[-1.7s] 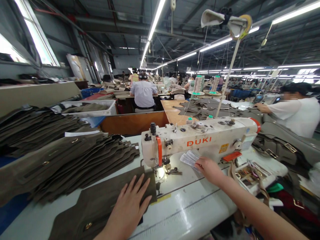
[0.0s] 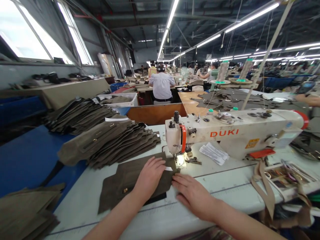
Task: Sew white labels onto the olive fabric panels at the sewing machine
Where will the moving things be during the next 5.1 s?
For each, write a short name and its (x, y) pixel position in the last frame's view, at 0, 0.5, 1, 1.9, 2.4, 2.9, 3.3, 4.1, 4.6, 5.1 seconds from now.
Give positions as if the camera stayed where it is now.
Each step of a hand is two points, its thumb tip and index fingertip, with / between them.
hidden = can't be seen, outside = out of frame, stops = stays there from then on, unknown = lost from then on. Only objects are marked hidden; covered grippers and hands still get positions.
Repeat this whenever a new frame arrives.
olive fabric panel with zipper: (136, 183) (137, 181) (135, 185) (134, 184) (137, 182) (142, 176) (142, 174) (141, 175) (144, 173) (130, 191)
white label: (166, 169) (170, 169) (170, 170) (171, 171) (163, 168) (165, 163) (166, 162) (165, 162) (167, 160) (160, 173)
left hand: (161, 168)/(166, 170) (168, 175)/(171, 178) (167, 172)/(171, 176) (167, 176)/(172, 177) (170, 179)/(175, 169) (172, 174)/(177, 165) (173, 172)/(177, 163) (173, 173)/(178, 164) (174, 167)/(176, 161) (159, 185)/(159, 165)
right hand: (177, 194)/(170, 183) (177, 199)/(170, 190) (175, 201)/(169, 187) (176, 195)/(171, 187) (177, 172)/(176, 172) (179, 167)/(178, 169) (180, 166)/(178, 168) (179, 167)/(178, 168) (180, 168)/(180, 171) (180, 172)/(178, 176)

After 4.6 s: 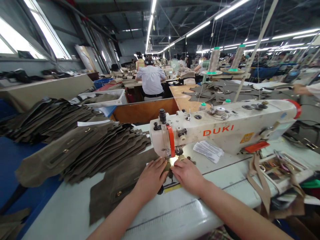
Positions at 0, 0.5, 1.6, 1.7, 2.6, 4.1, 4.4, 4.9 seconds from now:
olive fabric panel with zipper: (130, 183) (114, 209) hidden hidden (55, 151) stops
olive fabric panel with zipper: (10, 225) (10, 225) (10, 225) (10, 225) (10, 225) hidden outside (105, 201)
white label: (158, 163) (150, 181) hidden hidden hidden hidden hidden hidden
left hand: (166, 170)/(169, 162) (149, 195)/(147, 172) unknown
right hand: (173, 170)/(173, 173) (172, 177)/(171, 181) (172, 179)/(168, 183) (172, 179)/(168, 183) (171, 184)/(169, 185) (171, 186)/(169, 184) (171, 182)/(169, 184) (169, 182)/(167, 186)

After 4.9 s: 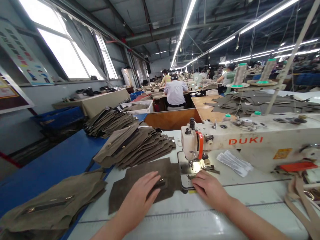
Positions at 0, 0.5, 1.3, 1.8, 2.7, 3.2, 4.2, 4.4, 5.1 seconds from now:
olive fabric panel with zipper: (144, 185) (155, 187) (153, 182) (153, 181) (155, 188) (153, 186) (154, 185) (155, 186) (158, 182)
white label: hidden hidden hidden (230, 158) (184, 176) (183, 176) (184, 175) (180, 175) (181, 170)
left hand: (157, 187)/(161, 176) (173, 193)/(178, 180) (182, 184)/(183, 171) (181, 184)/(183, 171) (179, 176)/(184, 178) (183, 179)/(187, 184) (184, 181)/(188, 184) (184, 183)/(190, 182) (188, 181)/(193, 173)
right hand: (194, 183)/(191, 187) (188, 205)/(182, 194) (236, 163)/(235, 167) (238, 161)/(236, 165) (196, 187)/(190, 181) (193, 213)/(185, 193) (194, 208)/(186, 195) (197, 187)/(191, 185) (196, 176)/(194, 177)

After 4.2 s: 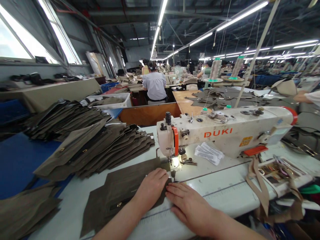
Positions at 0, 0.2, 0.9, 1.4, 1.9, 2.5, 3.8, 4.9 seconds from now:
olive fabric panel with zipper: (126, 193) (127, 194) (132, 188) (130, 189) (128, 195) (130, 193) (133, 183) (133, 184)
white label: (162, 174) (158, 175) (159, 170) (159, 170) (158, 175) (159, 173) (160, 164) (161, 166)
left hand: (162, 181)/(167, 183) (162, 182)/(169, 181) (166, 180)/(171, 170) (165, 182)/(171, 172) (166, 189)/(172, 178) (166, 187)/(173, 176) (166, 175)/(171, 166) (167, 176)/(172, 167)
right hand: (171, 208)/(164, 195) (175, 185)/(170, 184) (174, 173)/(172, 175) (173, 171)/(172, 172) stops

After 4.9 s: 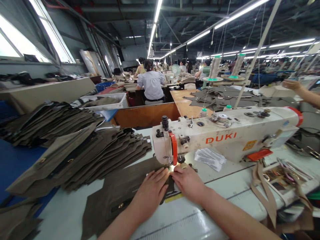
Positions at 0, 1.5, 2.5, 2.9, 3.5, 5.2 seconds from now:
olive fabric panel with zipper: (127, 193) (108, 228) (47, 161) stops
olive fabric panel with zipper: (13, 223) (13, 223) (13, 223) outside outside hidden
white label: (158, 173) (146, 197) hidden hidden hidden hidden
left hand: (165, 184)/(171, 173) (135, 215)/(129, 188) (63, 156)/(58, 145) outside outside unknown
right hand: (173, 177)/(172, 179) (173, 189)/(174, 196) (172, 192)/(173, 200) (172, 197)/(175, 202) (172, 196)/(175, 200) (172, 193)/(176, 200)

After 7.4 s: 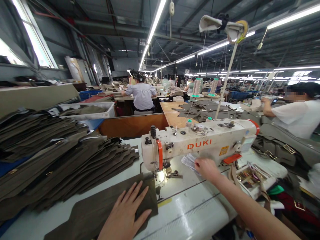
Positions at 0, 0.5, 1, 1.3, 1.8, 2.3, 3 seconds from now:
olive fabric panel with zipper: (105, 215) (106, 214) (105, 214) (105, 214) (103, 223) (102, 229) (103, 226)
white label: hidden hidden (193, 163) (193, 162) (191, 178) (142, 196) (142, 193)
left hand: (148, 210)/(148, 189) (147, 210)/(148, 188) (147, 209)/(148, 188) (147, 209)/(148, 188) (148, 210)/(155, 189) (133, 203)/(140, 201) (147, 196)/(151, 201)
right hand: (198, 164)/(196, 167) (197, 167)/(195, 168) (198, 164)/(197, 168) (199, 162)/(197, 166) (193, 179)/(190, 184) (158, 211)/(151, 208) outside/(149, 216)

